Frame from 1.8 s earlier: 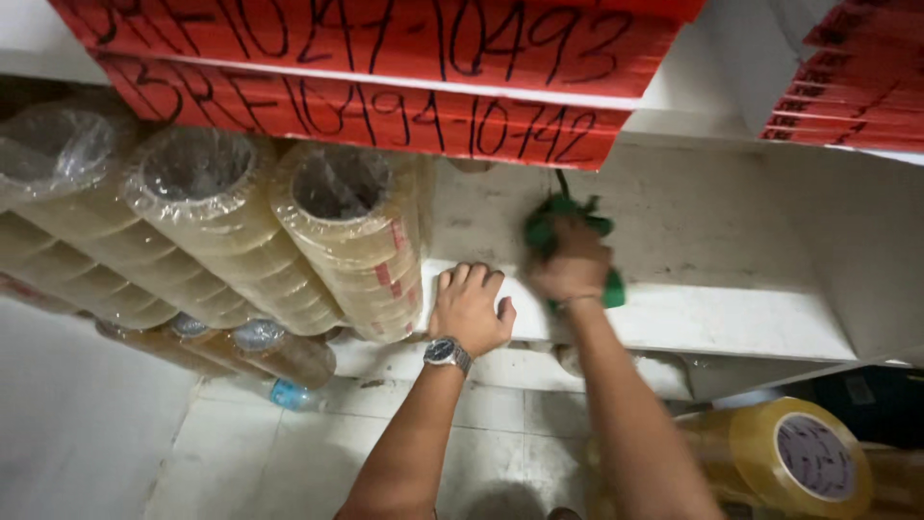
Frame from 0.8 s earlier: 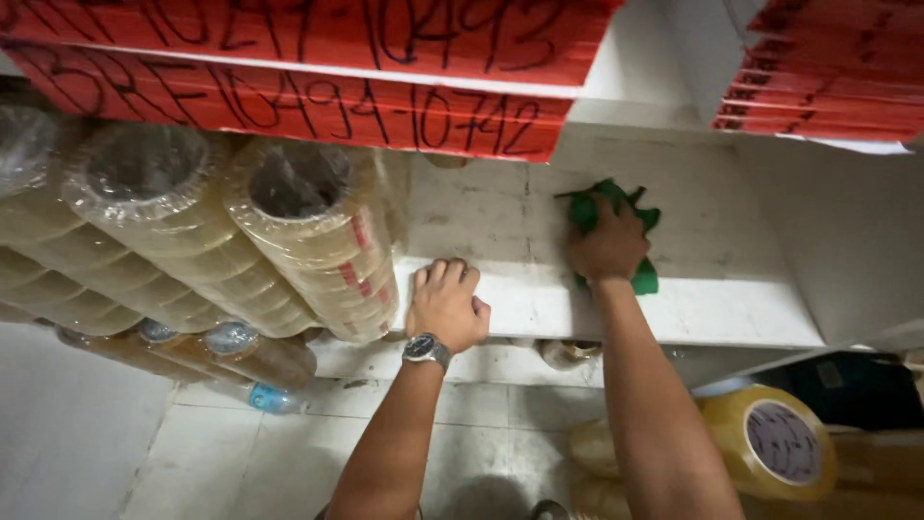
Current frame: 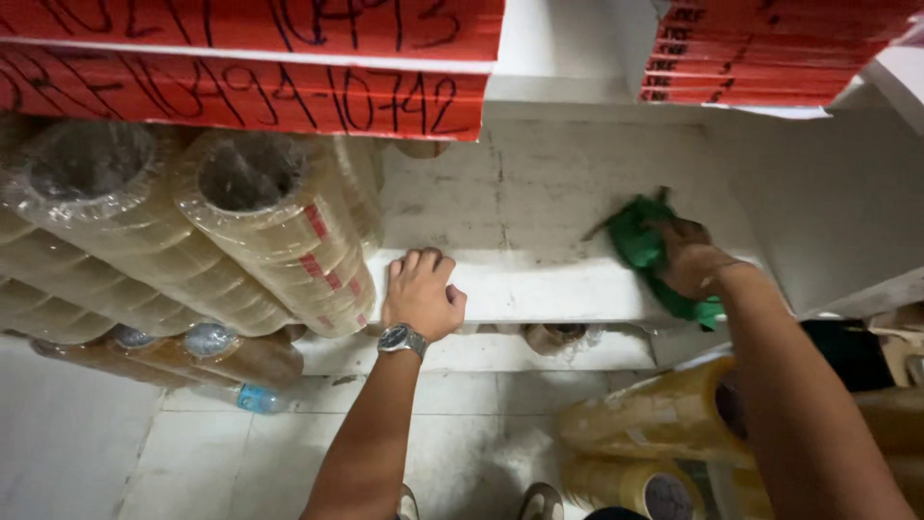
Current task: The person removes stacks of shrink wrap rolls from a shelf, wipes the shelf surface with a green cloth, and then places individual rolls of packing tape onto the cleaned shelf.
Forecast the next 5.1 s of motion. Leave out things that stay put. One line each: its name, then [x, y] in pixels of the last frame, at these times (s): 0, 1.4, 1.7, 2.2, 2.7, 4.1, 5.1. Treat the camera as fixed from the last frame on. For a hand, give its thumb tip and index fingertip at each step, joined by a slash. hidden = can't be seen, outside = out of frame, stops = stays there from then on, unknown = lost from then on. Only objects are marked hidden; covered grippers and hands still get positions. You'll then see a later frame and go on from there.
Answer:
green cloth: [650, 246] [615, 246] [691, 242] [657, 205] [537, 231] [731, 250] [757, 270]
right hand: [646, 267]/[648, 213] [619, 271]/[612, 242] [663, 268]/[700, 241] [609, 218]/[649, 180] [500, 259]/[502, 221] [707, 263]/[735, 202] [766, 370]/[857, 314]

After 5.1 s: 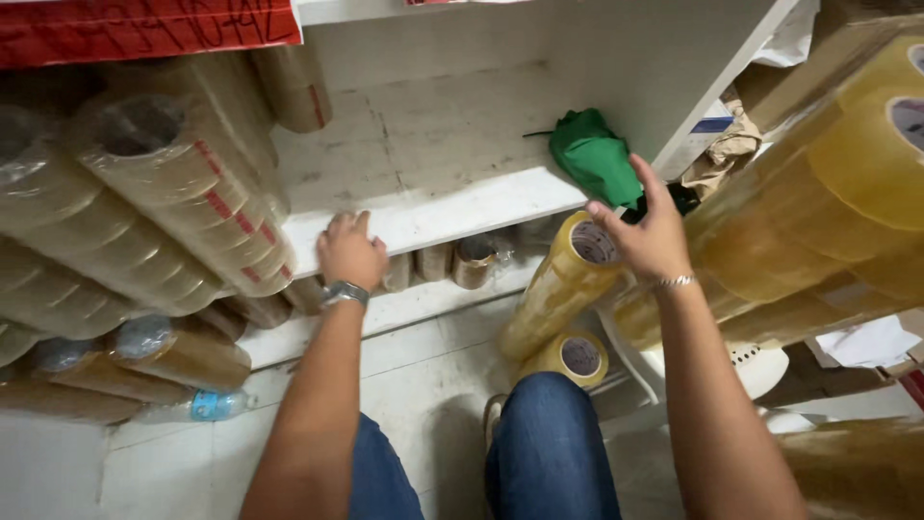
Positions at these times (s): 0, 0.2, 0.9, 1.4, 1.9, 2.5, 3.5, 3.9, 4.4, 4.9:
yellowish packing tape roll: [589, 244] [589, 244] [589, 255] [590, 252] [588, 240] [398, 186] [343, 171] [323, 161] [304, 147] [303, 145]
left hand: [377, 243]/[370, 220] [438, 264]/[425, 229] [593, 300]/[538, 224] [607, 296]/[552, 220] [609, 279]/[556, 217] [428, 217]/[369, 182] [379, 192]/[305, 174] [354, 181]/[287, 161] [332, 176]/[271, 156] [388, 178]/[336, 169]
right hand: [586, 208]/[631, 155] [580, 249]/[652, 191] [543, 301]/[620, 259] [549, 292]/[609, 254] [552, 292]/[610, 257] [546, 290]/[612, 256] [553, 296]/[611, 261] stops

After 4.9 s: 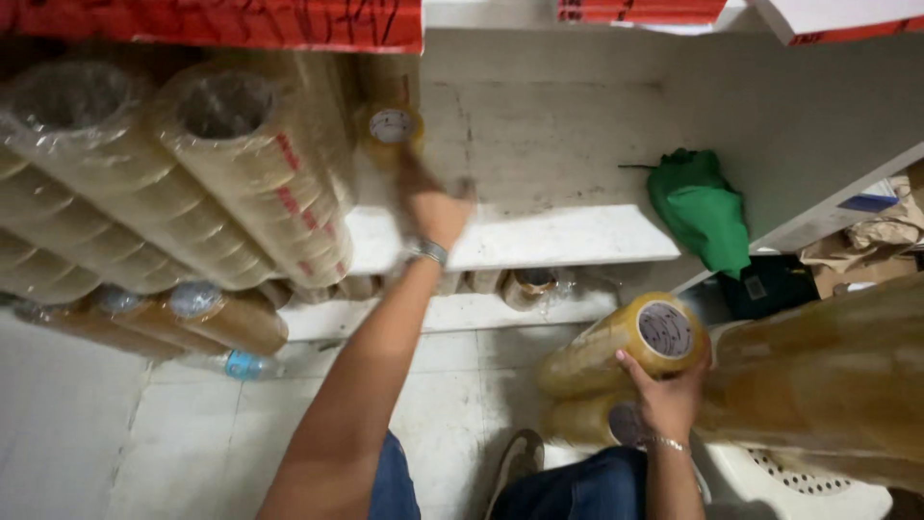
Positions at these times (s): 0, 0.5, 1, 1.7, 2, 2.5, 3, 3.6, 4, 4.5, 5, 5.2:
yellowish packing tape roll: [663, 332] [662, 333] [663, 330] [630, 308] [515, 222] [413, 178] [404, 152] [392, 132] [393, 119] [390, 110] stops
left hand: [468, 184]/[417, 164] [657, 398]/[621, 303] [666, 384]/[627, 310] [637, 364]/[592, 285] [536, 268]/[477, 212] [445, 206]/[376, 182] [443, 174]/[392, 187] [425, 159]/[368, 151] [416, 142]/[360, 135] [417, 131]/[359, 124] [483, 219]/[454, 213] [558, 315]/[550, 266]
right hand: [620, 356]/[698, 329] [619, 361]/[676, 338] [628, 359]/[669, 338] [612, 361]/[671, 331] [602, 359]/[671, 331] [614, 365]/[672, 337] [614, 365]/[674, 336] [613, 368]/[673, 336] [614, 367]/[670, 337] [615, 367]/[673, 338] [610, 364]/[667, 341] [608, 363]/[682, 342]

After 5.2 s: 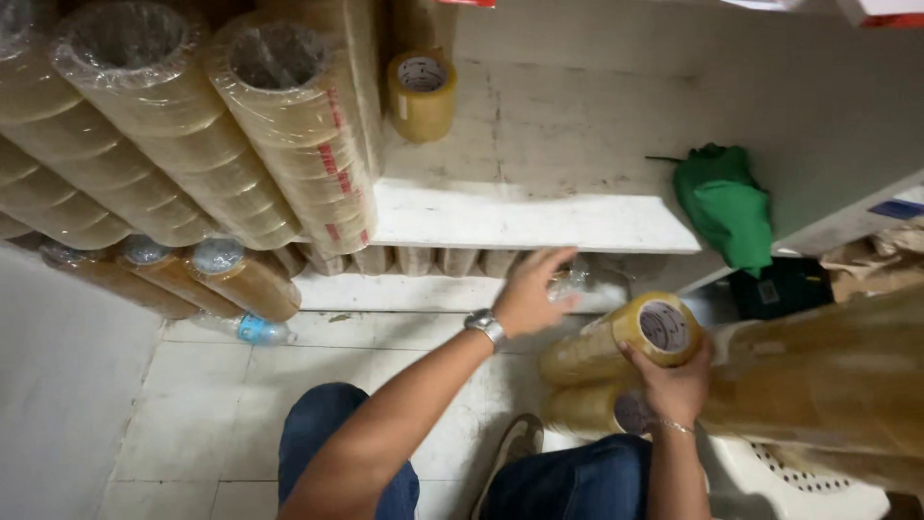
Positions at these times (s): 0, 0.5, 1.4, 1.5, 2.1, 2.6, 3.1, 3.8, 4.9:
yellowish packing tape roll: [661, 328] [630, 310] [454, 213] [453, 211] [448, 192] [444, 118] [424, 68] [423, 70] [417, 81]
left hand: [578, 294]/[572, 246] [613, 346]/[609, 272] [458, 244]/[417, 187] [456, 239]/[415, 186] [449, 216]/[408, 176] [451, 155]/[426, 155] [424, 109]/[405, 88] [429, 108]/[395, 62] [429, 99]/[385, 54]
right hand: [622, 345]/[696, 331] [594, 337]/[667, 291] [438, 241]/[476, 179] [438, 241]/[476, 180] [444, 227]/[480, 172] [443, 154]/[483, 98] [423, 107]/[466, 57] [437, 114]/[457, 60] [438, 156]/[451, 103]

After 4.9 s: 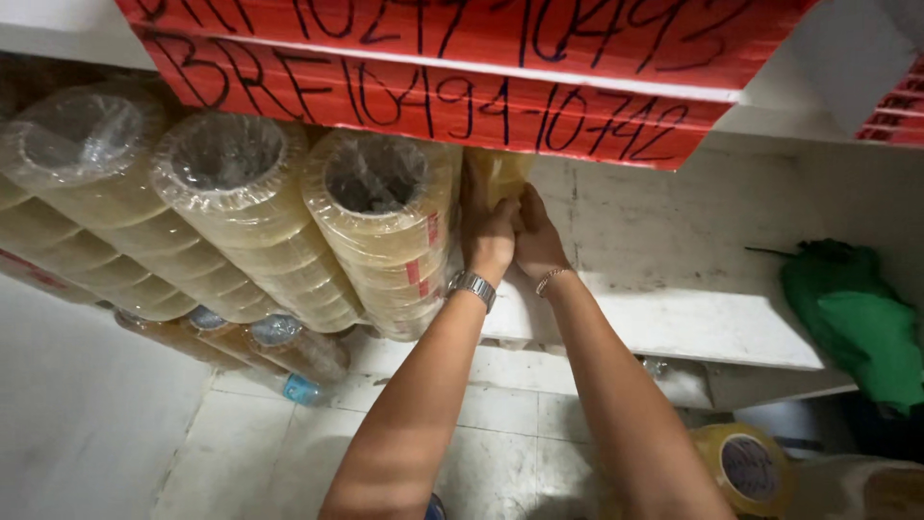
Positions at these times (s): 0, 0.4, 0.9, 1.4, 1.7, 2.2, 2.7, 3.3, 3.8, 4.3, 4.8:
yellowish packing tape roll: [500, 166] [506, 146] stops
yellowish packing tape roll: [745, 469] [745, 469] [745, 469] [747, 473] [755, 476] [758, 462] [611, 335] [548, 229] [521, 141] [506, 124] [511, 121]
left hand: [515, 192]/[471, 143] [519, 221]/[504, 215] [667, 429]/[650, 355] outside/[706, 419] [735, 519]/[711, 424] [731, 508]/[705, 407] [601, 380]/[556, 298] [546, 273]/[492, 222] [511, 178]/[478, 133] [509, 166]/[474, 126] [511, 171]/[477, 122]
right hand: [512, 239]/[529, 183] [544, 283]/[574, 226] [738, 494]/[816, 442] outside/[820, 486] [725, 511]/[785, 463] [715, 502]/[787, 439] [591, 393]/[654, 304] [528, 277]/[589, 198] [518, 185]/[549, 118] [507, 160]/[532, 109] [507, 155]/[544, 101]

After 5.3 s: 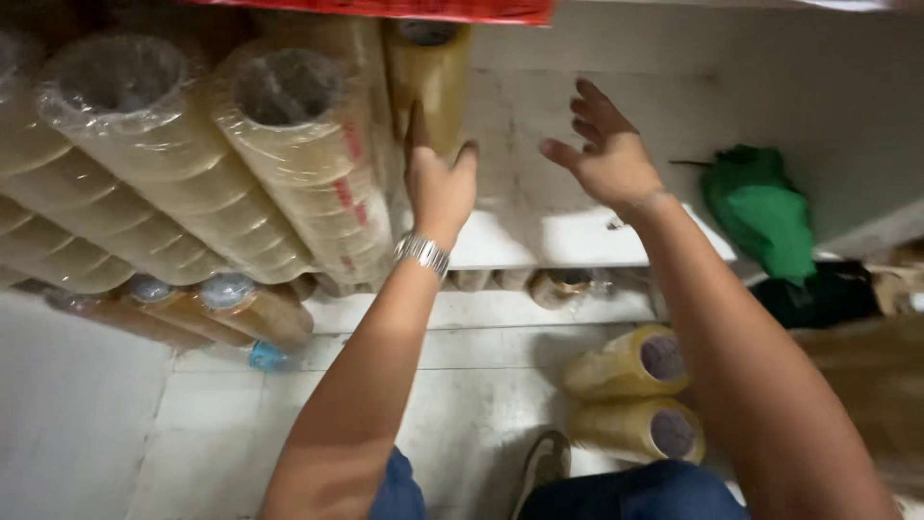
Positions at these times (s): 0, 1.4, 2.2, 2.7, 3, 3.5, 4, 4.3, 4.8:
yellowish packing tape roll: [657, 358] [653, 356] [654, 356] [657, 346] [629, 344] [579, 325] [510, 257] [495, 237] [493, 224]
left hand: [468, 142]/[411, 97] [582, 340]/[576, 294] [582, 336]/[572, 290] [585, 344]/[576, 293] [601, 385]/[590, 299] [580, 383]/[556, 276] [538, 299]/[485, 230] [520, 276]/[463, 216] [511, 254]/[451, 201]
right hand: [539, 144]/[578, 82] [612, 369]/[679, 334] [621, 372]/[679, 344] [621, 362]/[688, 323] [597, 375]/[659, 306] [568, 368]/[603, 262] [604, 338]/[648, 283] [634, 355]/[677, 315] [617, 382]/[667, 332]

